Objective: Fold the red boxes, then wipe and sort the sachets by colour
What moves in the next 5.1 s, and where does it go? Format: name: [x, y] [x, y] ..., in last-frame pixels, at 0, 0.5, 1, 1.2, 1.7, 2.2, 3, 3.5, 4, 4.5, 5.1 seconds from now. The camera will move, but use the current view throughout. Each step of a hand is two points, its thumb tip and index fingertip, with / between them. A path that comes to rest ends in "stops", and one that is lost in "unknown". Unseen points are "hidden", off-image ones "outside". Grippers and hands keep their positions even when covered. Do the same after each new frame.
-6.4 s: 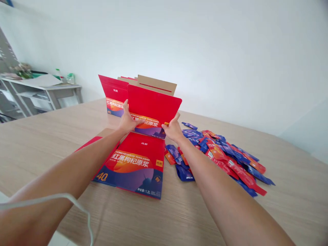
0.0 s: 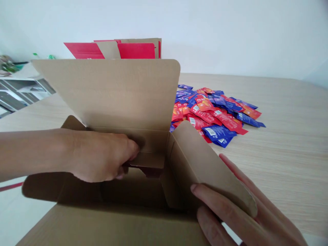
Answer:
red cardboard box: [128, 167] [130, 172] [132, 177] [139, 182] [113, 211] [103, 211] [131, 163] [85, 70] [123, 77] [127, 73] [131, 65]
left hand: [117, 172]/[123, 172] [116, 188]/[142, 170] [115, 203]/[156, 194] [121, 188]/[159, 187] [135, 135]/[145, 135] [96, 139]/[119, 110] [117, 167]/[119, 136] [85, 90]/[81, 80] [121, 95]/[106, 86] [150, 97]/[123, 88] [150, 86]/[143, 87]

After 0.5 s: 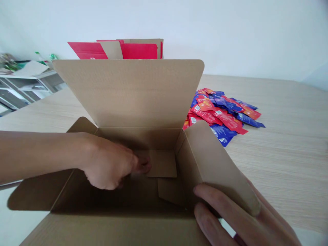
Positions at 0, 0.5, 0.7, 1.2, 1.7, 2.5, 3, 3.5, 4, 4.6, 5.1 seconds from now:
red cardboard box: [134, 167] [139, 170] [146, 174] [124, 199] [115, 198] [139, 157] [90, 69] [126, 77] [129, 73] [133, 66] [132, 66]
left hand: [120, 184]/[144, 168] [118, 199]/[157, 191] [125, 184]/[160, 184] [141, 132]/[150, 132] [102, 136]/[124, 109] [122, 163]/[122, 134] [90, 89]/[85, 79] [123, 94]/[108, 86] [151, 97]/[125, 88] [152, 86]/[144, 87] [152, 87]/[131, 84]

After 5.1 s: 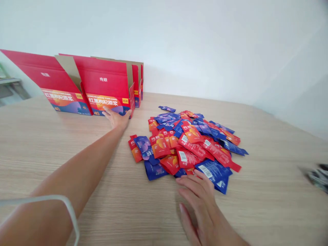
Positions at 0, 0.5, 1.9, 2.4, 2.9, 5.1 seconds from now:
grey striped cloth: [319, 179] [319, 179] [311, 172] [238, 175] [155, 188] [143, 192]
blue sachet: hidden hidden [178, 169] [174, 184] [162, 222] outside
right hand: [188, 201]/[177, 195] [246, 174]/[251, 159] [315, 187]/outside [253, 199]/[261, 206] [172, 236]/[165, 198] [148, 229]/[129, 208]

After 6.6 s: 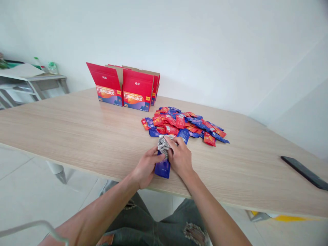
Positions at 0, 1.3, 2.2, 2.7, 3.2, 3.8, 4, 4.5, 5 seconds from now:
grey striped cloth: [165, 145] [167, 159] [167, 158] [174, 148] [168, 147] [184, 135] [173, 137] [189, 138] [169, 140]
blue sachet: [163, 165] [106, 114] [102, 117] stops
blue sachet: [149, 123] [149, 123] [149, 119] [162, 150] [162, 132] [170, 141] [170, 150] [170, 145] [169, 156]
left hand: [170, 152]/[167, 150] [108, 119]/[102, 118] [150, 119]/[148, 117] [163, 151]/[161, 142] [161, 131]/[172, 139] [165, 140]/[173, 140] [168, 142]/[174, 140] [172, 146]/[168, 141] [166, 137]/[175, 140]
right hand: [170, 147]/[164, 137] [173, 156]/[167, 150] [172, 158]/[166, 149] [179, 148]/[175, 140] [170, 148]/[167, 141] [183, 137]/[180, 128] [176, 141]/[172, 134] [192, 139]/[191, 133] [172, 141]/[167, 133]

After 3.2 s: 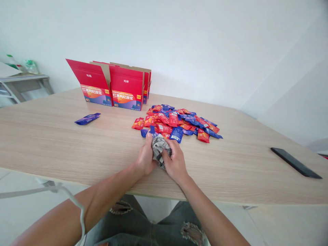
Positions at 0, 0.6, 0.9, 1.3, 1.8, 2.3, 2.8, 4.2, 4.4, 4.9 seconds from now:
grey striped cloth: [160, 148] [177, 134] [166, 137] [182, 137] [161, 141] [173, 143] [161, 153] [166, 149] stops
blue sachet: [153, 133] [162, 142] [162, 151] [161, 146] [161, 158] [153, 148] [108, 117] [99, 120] stops
blue sachet: [145, 133] [145, 133] [145, 133] [145, 133] [145, 133] [145, 133] [145, 133] [155, 135] [147, 138] [140, 130]
left hand: [153, 132]/[164, 139] [157, 140]/[165, 140] [160, 142]/[166, 140] [164, 147]/[161, 142] [158, 138]/[167, 140] [152, 141]/[163, 141] [113, 122]/[106, 118] [155, 138]/[152, 129] [153, 141]/[149, 133] [147, 133]/[146, 129]
right hand: [163, 149]/[160, 142] [176, 136]/[172, 127] [169, 141]/[164, 133] [185, 137]/[184, 131] [165, 142]/[160, 133] [178, 143]/[176, 136] [166, 151]/[162, 145] [171, 148]/[168, 141] [171, 147]/[168, 141] [173, 146]/[170, 139]

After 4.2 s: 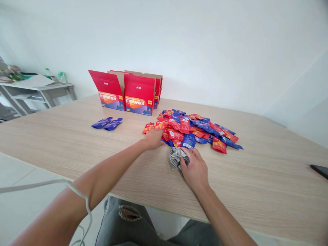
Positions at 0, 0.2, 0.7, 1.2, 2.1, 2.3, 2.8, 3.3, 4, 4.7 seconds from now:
grey striped cloth: [177, 158] [177, 158] [179, 156] [166, 160] [170, 152] [171, 147] [192, 145] [163, 158] [165, 153] [196, 153]
blue sachet: [165, 141] [157, 145] [150, 137] [170, 143] [169, 169] [169, 166] [167, 152] [165, 159] [163, 169] [116, 124]
left hand: [165, 144]/[163, 135] [163, 147]/[159, 138] [158, 139]/[157, 135] [161, 145]/[174, 152] [164, 144]/[177, 146] [165, 143]/[178, 145] [166, 149]/[166, 147] unknown
right hand: [183, 157]/[179, 148] [183, 156]/[179, 148] [184, 155]/[182, 147] [173, 160]/[165, 148] [175, 155]/[169, 144] [177, 150]/[172, 139] [192, 145]/[191, 138] [169, 158]/[162, 147] [170, 156]/[163, 145] [201, 152]/[198, 144]

